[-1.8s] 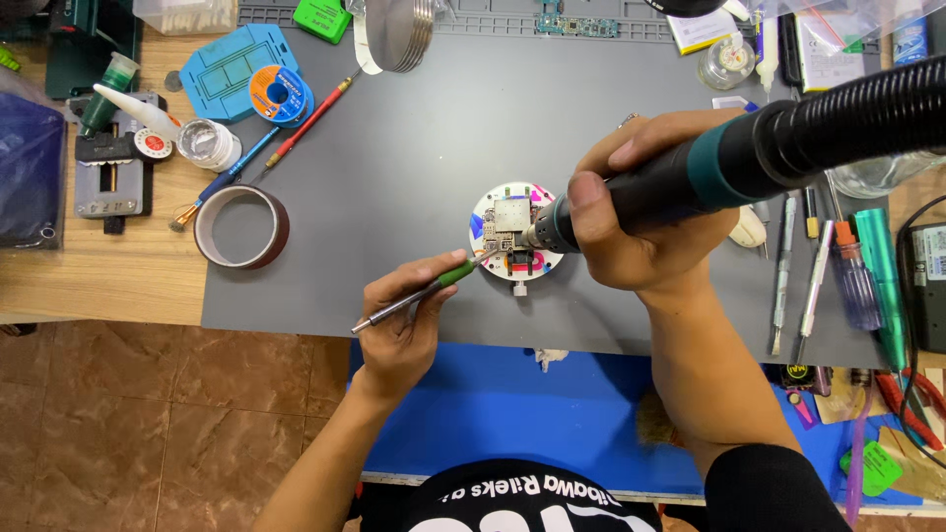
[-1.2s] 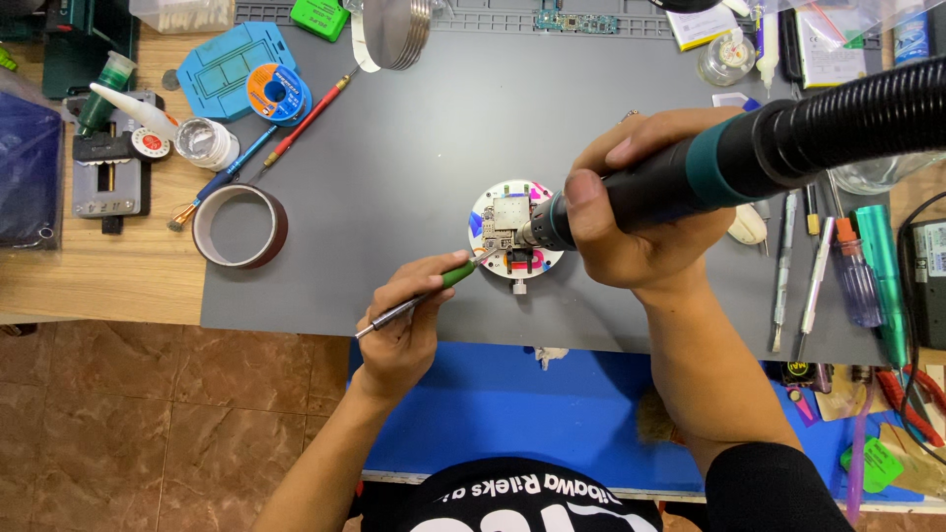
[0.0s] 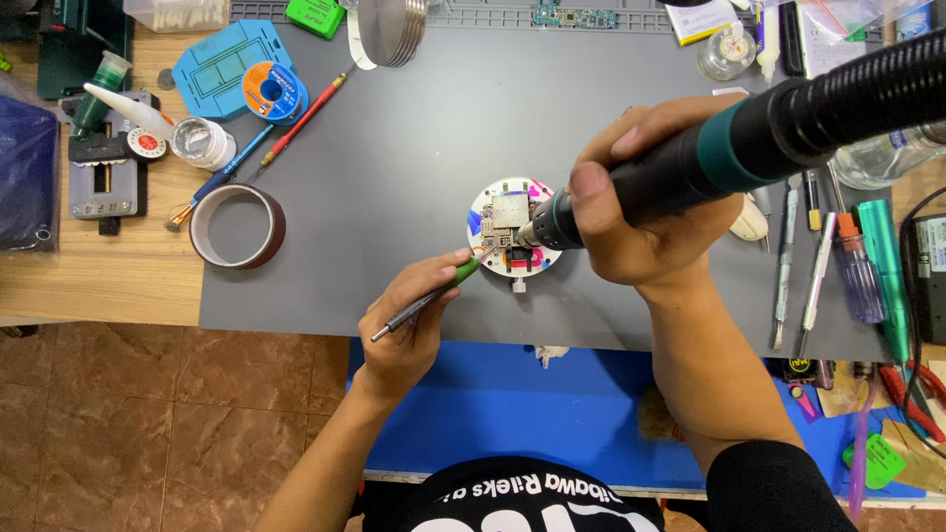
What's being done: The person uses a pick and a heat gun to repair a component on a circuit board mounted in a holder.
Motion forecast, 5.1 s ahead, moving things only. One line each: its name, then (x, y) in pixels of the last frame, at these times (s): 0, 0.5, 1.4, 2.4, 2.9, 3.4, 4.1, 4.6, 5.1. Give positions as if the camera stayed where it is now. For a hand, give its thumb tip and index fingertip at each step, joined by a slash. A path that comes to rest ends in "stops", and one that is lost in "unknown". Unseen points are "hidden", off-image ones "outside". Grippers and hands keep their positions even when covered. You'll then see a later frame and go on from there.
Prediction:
metal pick with green grip: (435, 294) (439, 294) (447, 297) (455, 302) (456, 301) (453, 303) stops
left hand: (450, 288)/(451, 275) (454, 289)/(457, 275) (463, 292)/(465, 282) stops

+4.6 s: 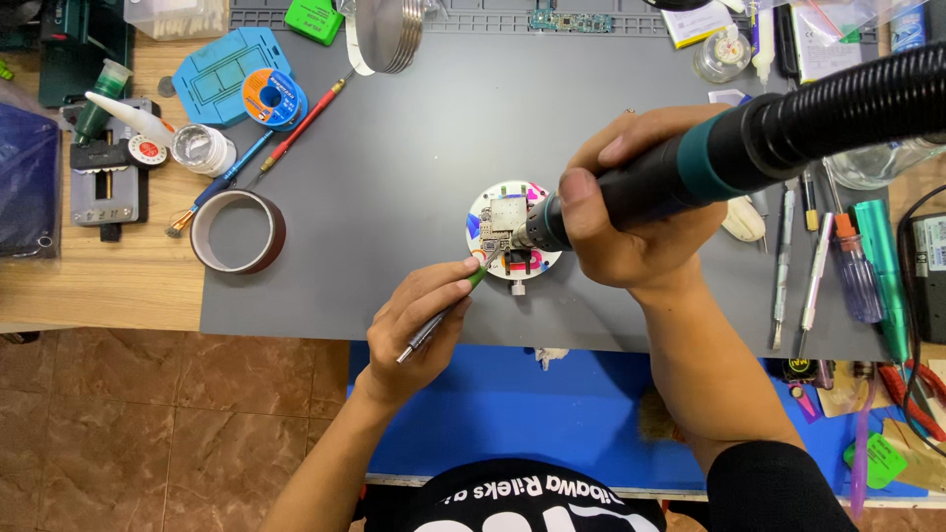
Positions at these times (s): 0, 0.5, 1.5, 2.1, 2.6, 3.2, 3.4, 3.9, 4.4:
black and teal heat gun: (662, 176) (663, 176) (672, 175) (613, 166) (608, 161) (705, 170) (694, 186) (724, 220) (740, 221)
metal pick with green grip: (448, 306) (447, 305) (452, 300) (443, 302) (444, 296) (438, 308) (446, 308) (497, 330) (538, 334)
left hand: (467, 297)/(465, 288) (465, 295)/(467, 287) (468, 295)/(470, 284) (468, 292)/(473, 282) (460, 288)/(470, 276) (462, 296)/(461, 284) (467, 297)/(470, 286) (504, 317)/(516, 310) (535, 321)/(564, 318)
right hand: (576, 164)/(617, 151) (576, 162)/(623, 148) (595, 161)/(634, 149) (555, 162)/(572, 146) (551, 159)/(569, 149) (613, 139)/(657, 141) (606, 154)/(650, 155) (637, 183)/(702, 176) (657, 180)/(723, 179)

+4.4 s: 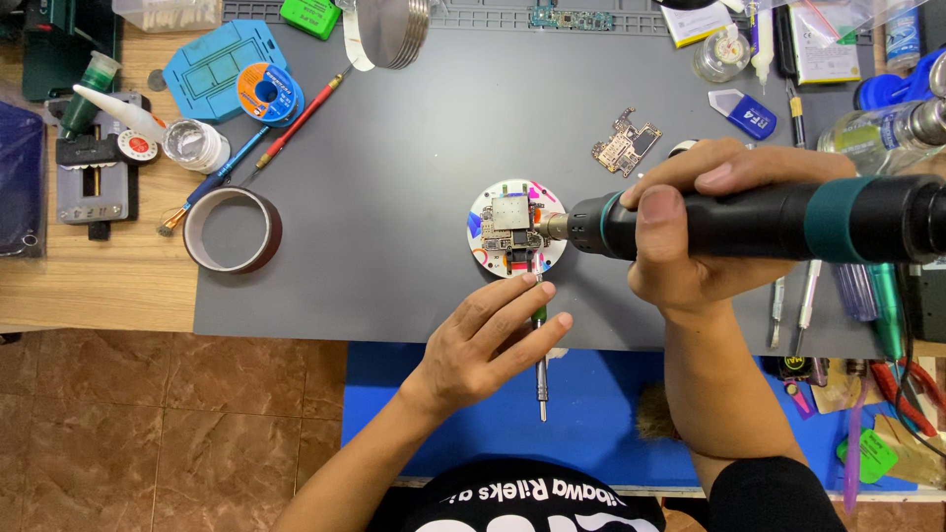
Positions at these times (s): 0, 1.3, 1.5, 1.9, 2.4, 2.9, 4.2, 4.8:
metal pick with green grip: (540, 334) (537, 327) (537, 328) (537, 329) (538, 330) (537, 332) (427, 271) (433, 271)
left hand: (536, 321)/(565, 318) (526, 303)/(561, 307) (528, 303)/(558, 307) (528, 310)/(557, 309) (525, 311)/(560, 313) (521, 308)/(557, 315) (452, 274)/(443, 265) (455, 274)/(444, 268)

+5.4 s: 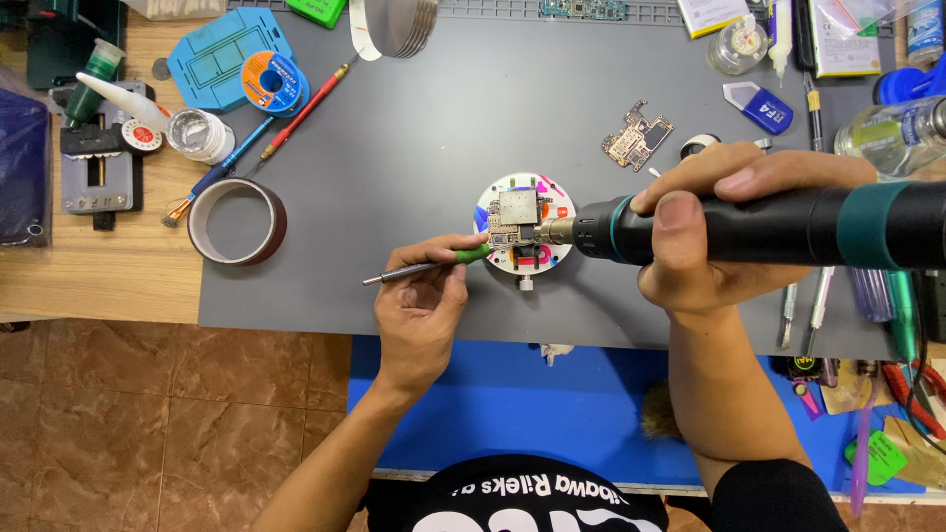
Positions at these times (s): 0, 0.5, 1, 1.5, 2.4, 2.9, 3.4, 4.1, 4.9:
black and teal heat gun: (764, 228) (759, 228) (750, 230) (750, 229) (746, 223) outside outside outside outside
metal pick with green grip: (438, 263) (434, 263) (432, 262) (427, 262) (410, 260) (430, 257) (531, 278) (648, 261) hidden
left hand: (461, 267)/(453, 258) (457, 266)/(449, 259) (454, 265)/(445, 261) (451, 266)/(441, 260) (430, 262)/(416, 255) (447, 259)/(433, 251) (544, 286)/(537, 273) (657, 269)/(666, 253) unknown
right hand: (683, 190)/(746, 184) (676, 191)/(743, 185) (670, 190)/(737, 186) (667, 192)/(736, 185) (659, 186)/(725, 178) outside outside outside unknown

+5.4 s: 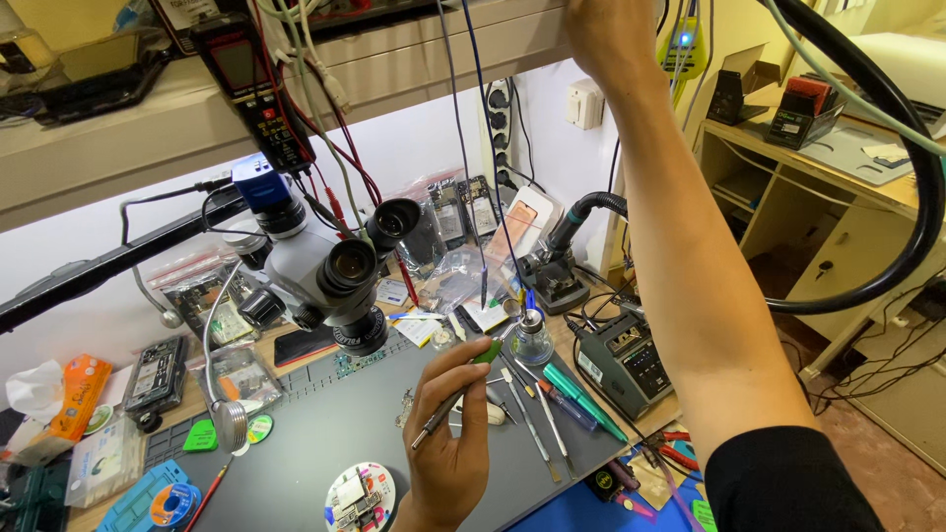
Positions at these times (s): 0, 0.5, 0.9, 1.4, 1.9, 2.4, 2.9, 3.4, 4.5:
metal pick with green grip: (460, 387) (401, 450) (261, 526) (318, 524) (405, 476) (404, 490) (413, 513) (417, 523) (409, 529)
left hand: (477, 381)/(482, 370) (413, 440)/(417, 427) (276, 521)/(270, 512) (331, 520)/(328, 508) (416, 474)/(417, 461) (414, 483)/(420, 476) (401, 525)/(375, 495) outside/(308, 487) outside/(315, 487)

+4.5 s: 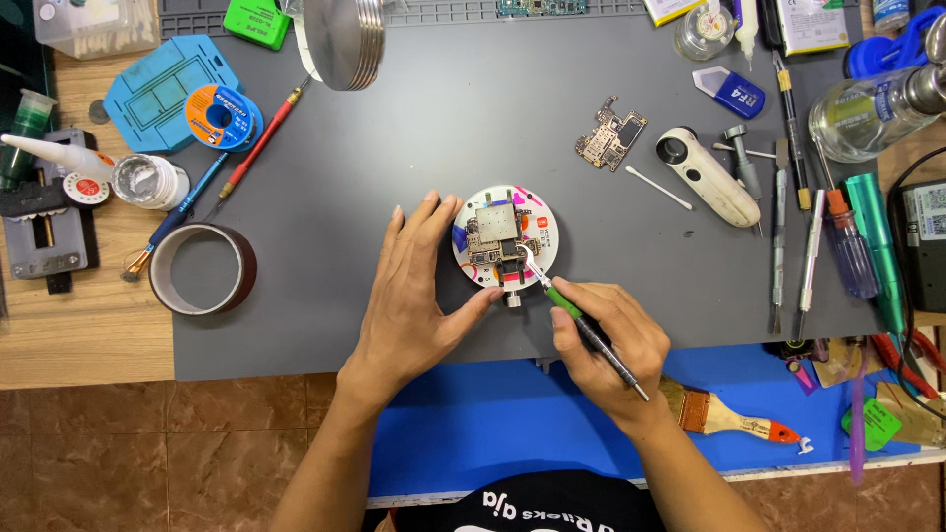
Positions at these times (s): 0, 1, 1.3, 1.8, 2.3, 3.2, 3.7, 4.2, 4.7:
metal pick with green grip: (584, 322) (581, 327) (581, 327) (581, 328) (587, 328) (628, 346) (601, 342) (611, 343) (648, 323)
round white holder with circuit board: (506, 238) (506, 238) (506, 238) (505, 239) (505, 238) (531, 237) (528, 239) (530, 241) (537, 247)
left hand: (500, 292)/(454, 199) (501, 293)/(455, 202) (502, 294)/(456, 201) (501, 293)/(455, 203) (507, 295)/(453, 201) (566, 281)/(489, 198) (540, 294)/(476, 208) (568, 294)/(483, 207) (556, 298)/(507, 194)
right hand: (557, 303)/(557, 286) (556, 306)/(555, 289) (556, 306)/(554, 289) (553, 308)/(554, 290) (566, 309)/(567, 285) (606, 326)/(611, 296) (579, 331)/(585, 298) (591, 325)/(596, 304) (635, 312)/(647, 288)

